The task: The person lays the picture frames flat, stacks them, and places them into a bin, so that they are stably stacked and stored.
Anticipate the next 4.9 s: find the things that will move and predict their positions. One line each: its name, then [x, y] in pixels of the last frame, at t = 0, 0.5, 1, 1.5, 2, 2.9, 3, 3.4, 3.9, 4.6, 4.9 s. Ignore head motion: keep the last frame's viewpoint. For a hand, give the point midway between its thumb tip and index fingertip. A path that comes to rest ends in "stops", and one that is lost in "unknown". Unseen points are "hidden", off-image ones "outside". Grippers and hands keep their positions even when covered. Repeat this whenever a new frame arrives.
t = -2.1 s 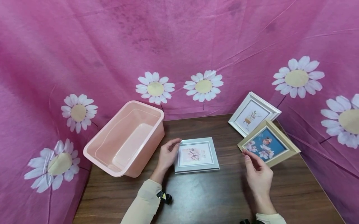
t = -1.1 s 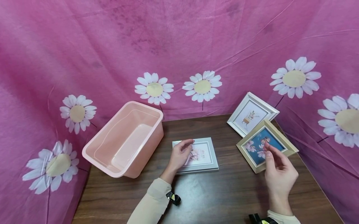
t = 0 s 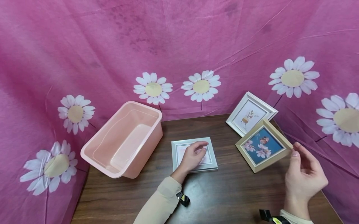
beige picture frame with blue flower picture: [264, 146] [264, 146] [264, 146] [264, 145] [265, 145] [255, 142] [253, 141] [246, 140] [236, 141] [228, 143] [225, 144]
left hand: [212, 148] [218, 149] [219, 151] [218, 151] [216, 151] [215, 149] [214, 148] [211, 143] [209, 141] stops
right hand: [307, 149] [306, 149] [303, 151] [300, 151] [305, 151] [296, 145] [294, 144] [287, 142] [277, 140] [267, 138] [263, 137]

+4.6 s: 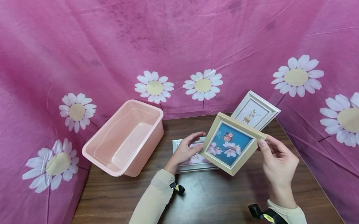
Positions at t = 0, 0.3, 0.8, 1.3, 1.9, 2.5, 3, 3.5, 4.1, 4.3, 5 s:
beige picture frame with blue flower picture: [230, 143] [227, 144] [222, 147] [223, 147] [225, 145] [225, 144] [221, 144] [217, 144] [211, 143] [208, 142] [203, 143]
left hand: [210, 140] [208, 140] [205, 143] [205, 144] [204, 151] [201, 156] [197, 156] [192, 155] [184, 150] [183, 147] [176, 142]
right hand: [270, 138] [265, 137] [261, 138] [260, 138] [263, 137] [263, 136] [260, 135] [257, 136] [250, 141] [248, 142] [242, 148]

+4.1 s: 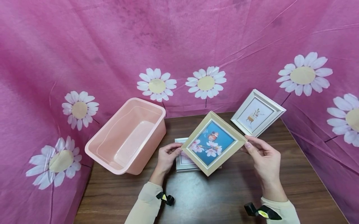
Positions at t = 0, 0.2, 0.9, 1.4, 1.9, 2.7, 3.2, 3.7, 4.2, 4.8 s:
beige picture frame with blue flower picture: [213, 142] [211, 142] [205, 142] [203, 142] [199, 145] [197, 148] stops
left hand: [186, 149] [185, 147] [179, 141] [178, 139] [177, 138] [178, 139] [179, 140] stops
right hand: [253, 141] [251, 143] [245, 149] [241, 152] [236, 157] [229, 162] [228, 164] [227, 164] [227, 164] [232, 162]

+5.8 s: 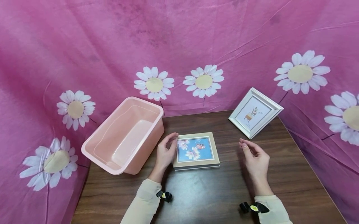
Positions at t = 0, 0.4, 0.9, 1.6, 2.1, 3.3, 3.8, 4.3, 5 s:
white picture frame with deer picture: [254, 113] [254, 113] [254, 113] [254, 113] [254, 113] [254, 114] [255, 115] [253, 118] [248, 122]
left hand: [181, 138] [188, 137] [197, 136] [208, 134] [211, 132] [217, 134] [215, 133] [215, 132] [217, 128]
right hand: [251, 143] [259, 138] [269, 132] [279, 126] [284, 122] [278, 121] [279, 123] [280, 126] [278, 129]

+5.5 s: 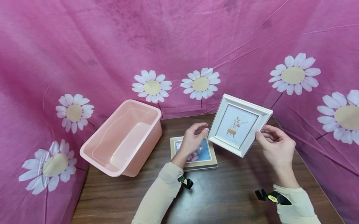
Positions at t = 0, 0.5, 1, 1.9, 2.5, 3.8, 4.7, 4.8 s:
white picture frame with deer picture: [238, 125] [233, 129] [228, 132] [226, 133] [228, 132] [223, 130] [214, 136] [212, 136]
left hand: [213, 127] [212, 127] [209, 127] [208, 133] [206, 145] [198, 146] [187, 145] [185, 145]
right hand: [267, 131] [262, 134] [258, 136] [256, 135] [258, 134] [253, 133] stops

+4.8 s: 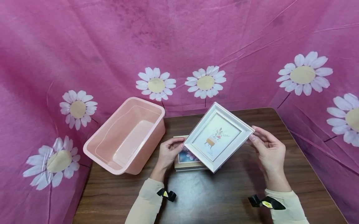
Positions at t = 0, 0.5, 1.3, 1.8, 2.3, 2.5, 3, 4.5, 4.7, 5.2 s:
white picture frame with deer picture: [217, 136] [214, 137] [207, 139] [205, 141] [201, 143] [199, 144] [198, 145] [196, 147] stops
left hand: [189, 145] [184, 142] [179, 138] stops
right hand: [259, 133] [255, 136] [248, 143] [245, 149] [239, 154] [237, 157] [233, 160] [226, 163] stops

